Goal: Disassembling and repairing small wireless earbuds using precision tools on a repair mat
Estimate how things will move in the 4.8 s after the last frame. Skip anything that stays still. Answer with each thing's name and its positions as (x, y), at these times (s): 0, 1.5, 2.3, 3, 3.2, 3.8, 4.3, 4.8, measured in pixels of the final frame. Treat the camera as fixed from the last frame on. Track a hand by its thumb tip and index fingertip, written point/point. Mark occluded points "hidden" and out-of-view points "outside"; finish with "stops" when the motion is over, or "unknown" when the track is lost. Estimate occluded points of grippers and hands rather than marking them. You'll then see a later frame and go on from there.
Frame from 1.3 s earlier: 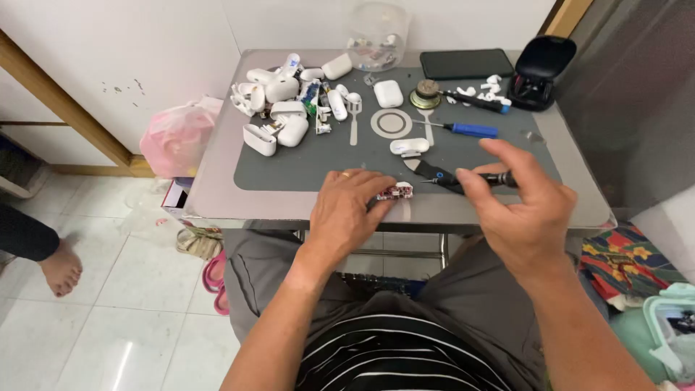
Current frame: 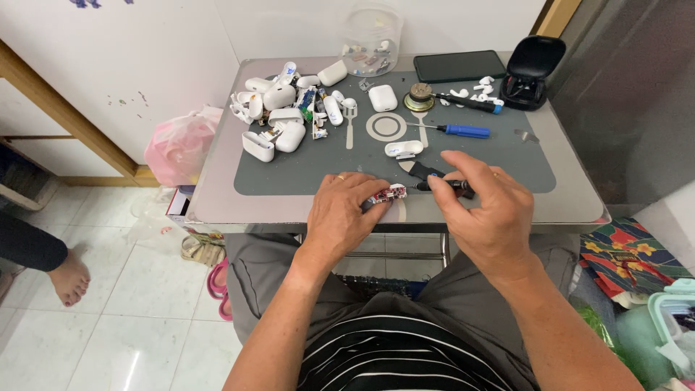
black precision screwdriver: (451, 187) (397, 150) (398, 145) (401, 148) (401, 148) (403, 147) (406, 137) (409, 139)
white plastic inner frame of earbud case: (391, 193) (386, 192) (385, 191) (385, 191) (385, 190) (386, 190) (407, 183) (413, 185)
small red circuit board: (384, 195) (380, 190) (379, 189) (379, 190) (378, 189) (380, 189) (407, 182) (408, 181)
left hand: (385, 204)/(389, 190) (384, 201)/(385, 188) (384, 201)/(383, 188) (381, 203)/(376, 186) (381, 202)/(375, 190) (383, 198)/(379, 185) (425, 201)/(392, 157) (413, 192)/(392, 188)
right hand: (436, 175)/(444, 154) (396, 133)/(374, 99) (392, 130)/(385, 114) (402, 133)/(380, 104) (394, 129)/(385, 107) (401, 131)/(384, 107) (404, 123)/(388, 95) (403, 135)/(382, 103)

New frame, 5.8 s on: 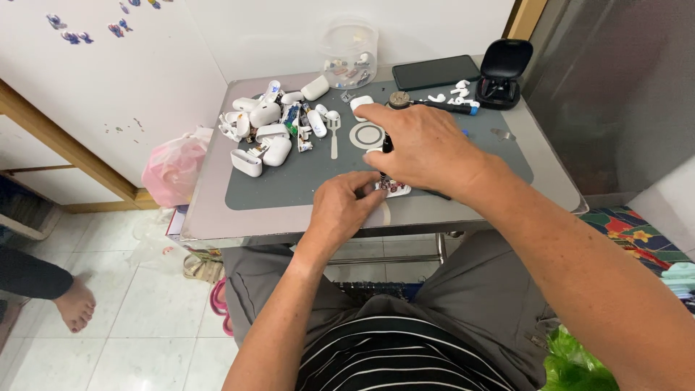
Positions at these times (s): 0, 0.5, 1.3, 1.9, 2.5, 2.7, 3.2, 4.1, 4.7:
black precision screwdriver: (387, 149) (393, 150) (482, 155) (487, 164) (485, 162) (476, 165) (430, 186) (423, 187) (419, 189)
small red circuit board: (392, 186) (394, 186) (394, 188) (394, 188) (396, 184) (387, 187) (380, 197) stops
left hand: (382, 196)/(379, 183) (382, 192)/(386, 182) (325, 157)/(327, 163) (391, 92)/(391, 97) (404, 192)/(389, 163) (394, 196)/(389, 183) (382, 206)/(383, 191) (384, 209)/(384, 196) (383, 209)/(380, 199)
right hand: (377, 156)/(359, 116) (392, 155)/(362, 122) (497, 145)/(503, 130) (499, 152)/(506, 134) (500, 148)/(507, 129) (493, 151)/(498, 132) (440, 166)/(432, 143) (430, 168)/(423, 148) (425, 170)/(418, 150)

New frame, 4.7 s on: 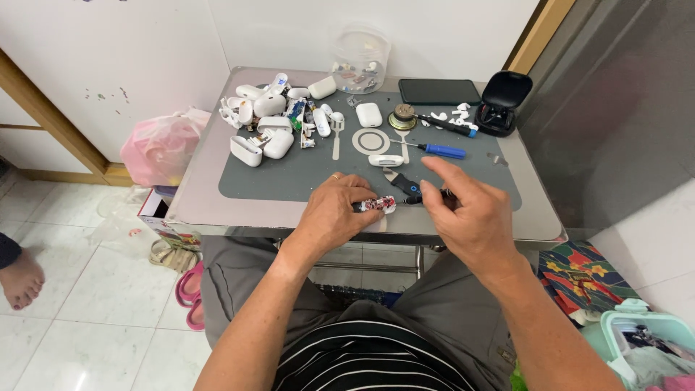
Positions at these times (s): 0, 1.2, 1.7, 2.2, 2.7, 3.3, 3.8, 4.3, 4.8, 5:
black precision screwdriver: (420, 200) (407, 174) (408, 180) (404, 183) stops
right hand: (428, 183)/(425, 163) (407, 172)/(383, 132) (407, 166)/(386, 131) (407, 181)/(385, 144) (406, 170)/(394, 152) (406, 162)/(393, 158) (406, 184)/(384, 158) (400, 164)/(398, 157) (403, 175)/(376, 151) (400, 165)/(390, 157)

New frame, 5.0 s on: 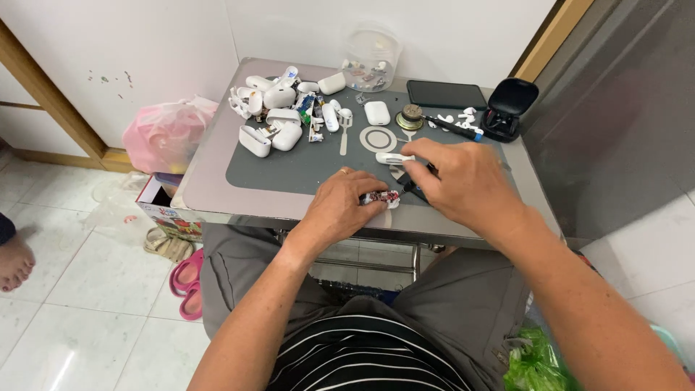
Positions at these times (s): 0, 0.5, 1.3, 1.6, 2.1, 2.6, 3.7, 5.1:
black precision screwdriver: (415, 181) (425, 177) (478, 174) (497, 177) (494, 183) stops
white plastic inner frame of earbud case: (386, 199) (391, 198) (403, 201) (407, 202) (409, 202) (410, 200) (404, 202) (403, 202)
left hand: (385, 205)/(388, 190) (387, 204)/(394, 187) (399, 201)/(403, 195) (401, 196)/(402, 198) (394, 194)/(385, 197) (399, 189)/(385, 189) (382, 194)/(377, 196) (388, 187)/(379, 188)
right hand: (413, 162)/(403, 154) (425, 174)/(408, 143) (492, 173)/(497, 144) (516, 176)/(525, 157) stops

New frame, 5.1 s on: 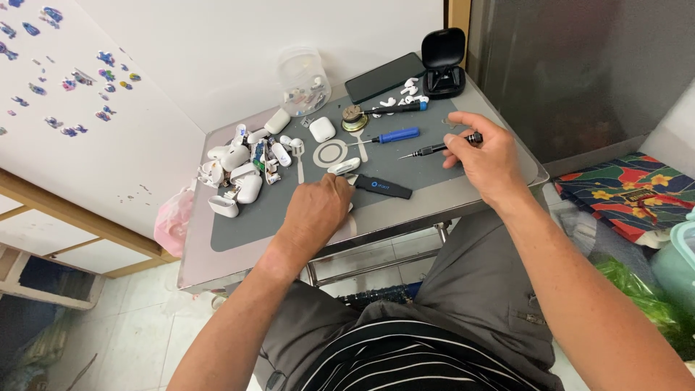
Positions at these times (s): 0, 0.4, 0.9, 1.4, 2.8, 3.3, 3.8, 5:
black precision screwdriver: (439, 148) (439, 148) (436, 152) (438, 151) (412, 172) stops
white plastic inner frame of earbud case: (349, 209) (341, 218) (341, 218) (341, 218) (312, 210) (325, 205) (330, 198) (326, 200)
small red circuit board: hidden hidden (338, 217) (338, 217) (302, 210) (282, 206) (267, 207) hidden
left hand: (345, 196)/(336, 201) (352, 186)/(336, 198) (340, 101)/(333, 114) (347, 95)/(339, 105) (309, 213)/(315, 201) (293, 199)/(301, 190) (276, 199)/(290, 189) (238, 187)/(228, 175)
right hand: (450, 139)/(451, 116) (450, 139)/(451, 117) (448, 143)/(447, 123) (452, 140)/(452, 120) (319, 208)/(322, 199) (331, 205)/(331, 195) (337, 208)/(335, 187) (333, 209)/(331, 188)

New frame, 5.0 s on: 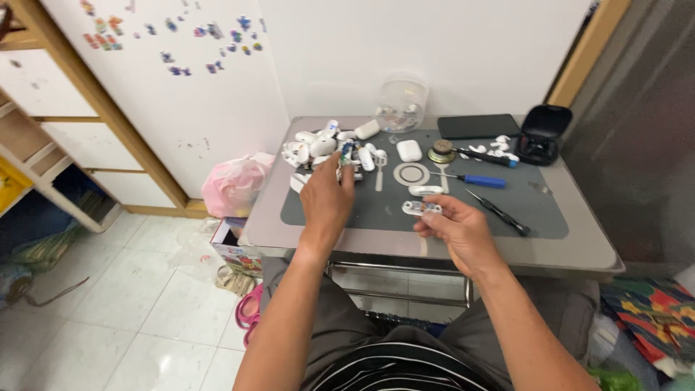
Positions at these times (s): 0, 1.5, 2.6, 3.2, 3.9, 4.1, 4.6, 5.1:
white plastic inner frame of earbud case: (421, 207) (410, 215) (413, 220) (368, 207) (371, 188) (371, 188) hidden hidden
left hand: (346, 167)/(338, 154) (378, 181)/(377, 175) (414, 238)/(416, 210) (381, 214)/(372, 209) (404, 215)/(401, 211) (404, 211)/(402, 195) (409, 160)/(399, 170) (407, 161)/(409, 142)
right hand: (425, 218)/(425, 199) (420, 228)/(417, 206) (419, 227)/(419, 206) (423, 216)/(420, 203) (422, 221)/(417, 211) (414, 231)/(408, 222) (416, 320)/(410, 311) (431, 332)/(419, 325)

